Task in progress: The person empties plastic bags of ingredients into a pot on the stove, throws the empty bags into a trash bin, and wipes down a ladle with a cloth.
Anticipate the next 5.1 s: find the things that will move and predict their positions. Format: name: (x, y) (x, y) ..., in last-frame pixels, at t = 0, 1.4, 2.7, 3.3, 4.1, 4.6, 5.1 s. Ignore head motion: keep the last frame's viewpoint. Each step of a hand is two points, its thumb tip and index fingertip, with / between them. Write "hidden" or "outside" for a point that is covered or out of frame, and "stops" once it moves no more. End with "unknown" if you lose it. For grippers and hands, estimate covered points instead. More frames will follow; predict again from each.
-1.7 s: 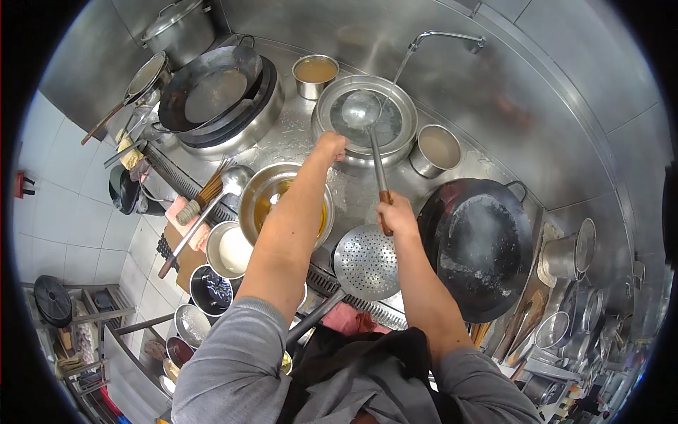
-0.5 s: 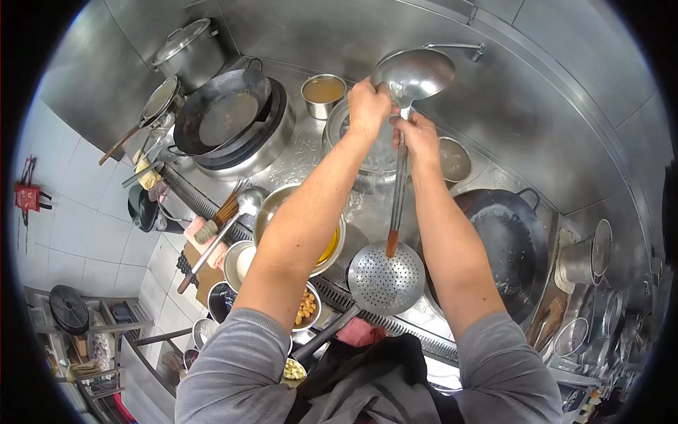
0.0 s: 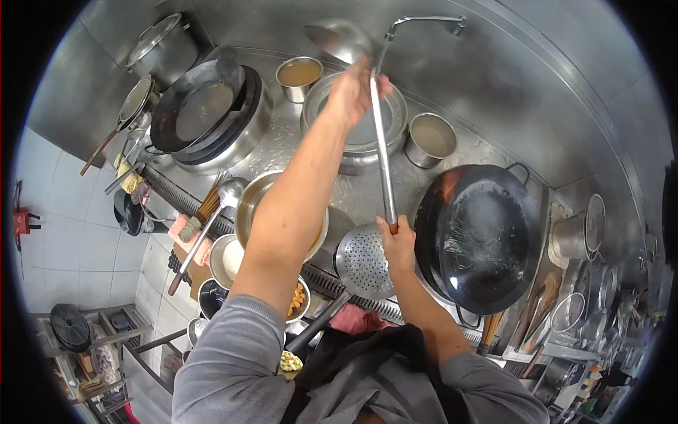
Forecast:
long steel ladle with wooden handle: (377, 114) (386, 191) (372, 158) (457, 297) (398, 193) (344, 143) (359, 163)
left hand: (363, 60)/(379, 68) (362, 143)/(364, 143) (368, 114)/(373, 117) (383, 273)/(377, 257) (349, 301)/(347, 282) (323, 170)/(322, 158) (337, 151)/(342, 152)
right hand: (377, 224)/(387, 228) (413, 251)/(393, 232) (383, 248)/(393, 244) (459, 372)/(466, 366) (422, 266)/(426, 242) (351, 167)/(351, 170) (382, 214)/(377, 206)

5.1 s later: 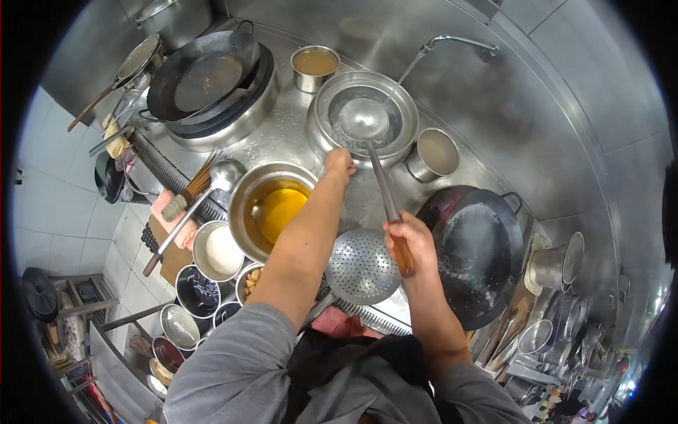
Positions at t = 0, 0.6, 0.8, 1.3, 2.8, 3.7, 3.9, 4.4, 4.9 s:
long steel ladle with wooden handle: (378, 172) (406, 163) (384, 154) (378, 177) (402, 191) (467, 355) (441, 321) (397, 154) (371, 149)
left hand: (345, 151)/(349, 153) (361, 160)/(366, 164) (353, 162)/(357, 167) (348, 130)/(349, 132) (435, 173)/(421, 187) (520, 353)/(490, 364) (467, 308)/(454, 313) (358, 254)/(354, 231) (339, 142)/(334, 137)
right hand: (395, 227)/(388, 218) (408, 232)/(418, 206) (389, 198)/(394, 187) (400, 235)/(388, 227) (377, 278)/(385, 276) (429, 373)/(442, 361) (421, 366)/(435, 354) (405, 220)/(415, 197) (378, 180)/(377, 183)

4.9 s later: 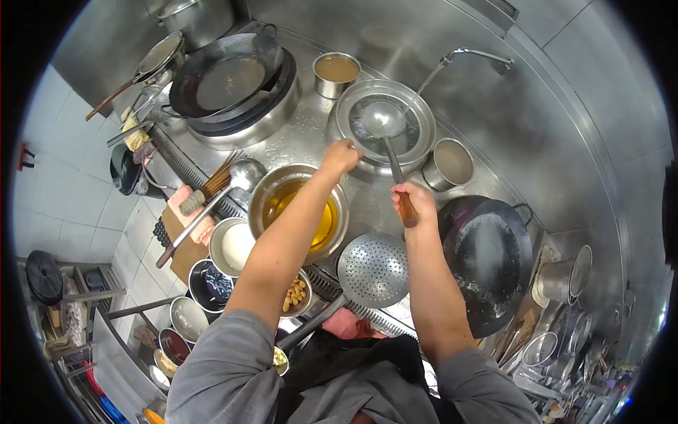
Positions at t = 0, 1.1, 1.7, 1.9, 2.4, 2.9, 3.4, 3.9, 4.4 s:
long steel ladle with wooden handle: (391, 156) (401, 154) (398, 183) (392, 175) (407, 142) (406, 135) (413, 261) (483, 363) (489, 356)
left hand: (360, 147)/(355, 143) (374, 166)/(370, 160) (380, 133)/(380, 133) (376, 122)/(376, 116) (401, 79)/(395, 78) (432, 67)/(431, 68) (412, 259)/(407, 243) (372, 353)/(366, 333) (382, 361)/(381, 344)
right hand: (396, 186)/(395, 189) (401, 195)/(403, 193) (426, 237)/(413, 227) (402, 248)/(400, 230) (423, 91)/(412, 103) (383, 238)/(388, 243) (428, 354)/(434, 353) (451, 419)/(453, 421) (460, 398)/(468, 392)

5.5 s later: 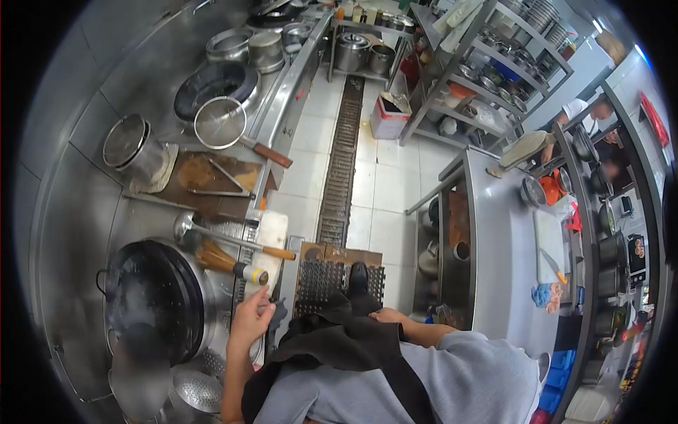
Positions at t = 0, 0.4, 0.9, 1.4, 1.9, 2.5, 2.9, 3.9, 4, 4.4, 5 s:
pale green-white towel: (458, 23) (458, 23) (458, 23) (458, 23) (458, 23) (458, 23) (458, 23) outside outside outside outside
left hand: (270, 307)/(265, 287) (328, 273)/(318, 254) (342, 241)/(331, 224) (358, 131)/(354, 121) (366, 92)/(363, 86) (370, 67)/(360, 63) (402, 40)/(389, 40) (451, 4)/(458, 6) (445, 5)/(453, 9) (465, 10)/(466, 9) (458, 11)/(459, 8)
right hand: (366, 317)/(372, 319) (392, 242)/(392, 237) (436, 229)/(435, 227) (437, 200)/(438, 198) (425, 139)/(432, 136) (439, 42)/(447, 47) (445, 25)/(453, 32) (461, 4)/(465, 8) (464, 4)/(470, 7) (457, 9)/(456, 10) (440, 66)/(443, 65)

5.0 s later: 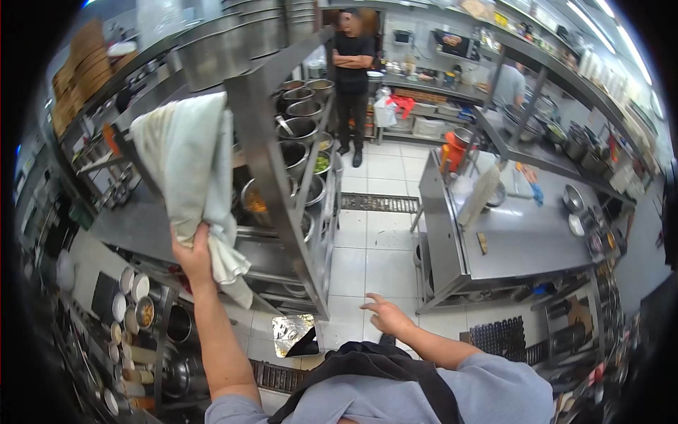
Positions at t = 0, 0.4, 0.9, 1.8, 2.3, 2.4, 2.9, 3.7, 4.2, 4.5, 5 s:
pale green-white towel: (196, 180) (181, 188) hidden hidden hidden hidden hidden (282, 262) stops
left hand: (200, 225)/(187, 213) (198, 227)/(184, 215) (299, 264)/(282, 256) (490, 308)/(489, 310) (553, 306)/(551, 305) (555, 313)/(554, 313) (567, 311)/(564, 313) (573, 344)/(570, 347) (576, 361)/(573, 363) (574, 351)/(571, 354) (583, 325)/(580, 328)
right hand: (373, 319)/(362, 309) (437, 336)/(437, 336) (508, 375)/(512, 375) (523, 412)/(521, 414) (543, 400)/(540, 404) (534, 405)/(532, 408) (549, 400)/(545, 402) (555, 379)/(550, 382) (526, 385)/(521, 385) (545, 401)/(538, 400) (567, 399)/(562, 405)

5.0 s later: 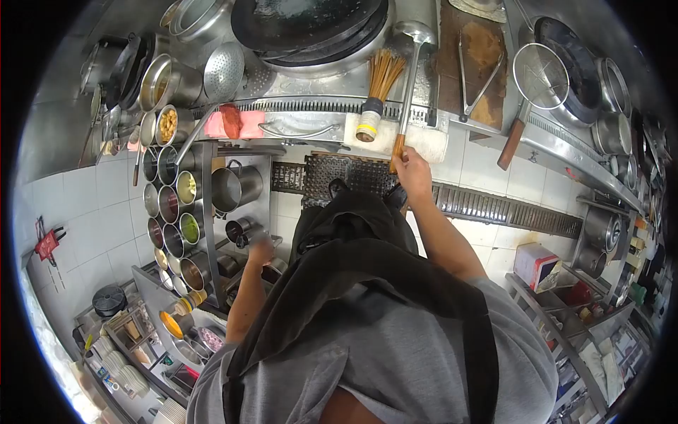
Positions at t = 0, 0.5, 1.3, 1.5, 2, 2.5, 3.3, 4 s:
long steel ladle with wooden handle: (409, 90) (412, 85) (422, 82) (427, 61) (437, 11) (369, 37) (597, 243) (629, 245)
left hand: (270, 248)/(271, 240) (252, 238)/(253, 232) (267, 250)/(269, 249) (276, 206)/(277, 203) (306, 268)/(309, 265) (297, 238)/(297, 229) (607, 305)/(603, 309) (638, 281)/(632, 283)
right hand: (396, 158)/(404, 148) (393, 151)/(406, 135) (403, 138)/(415, 120) (432, 126)/(425, 130) (441, 87)/(443, 91) (399, 199)/(406, 192) (546, 324)/(551, 324) (587, 351)/(584, 353)

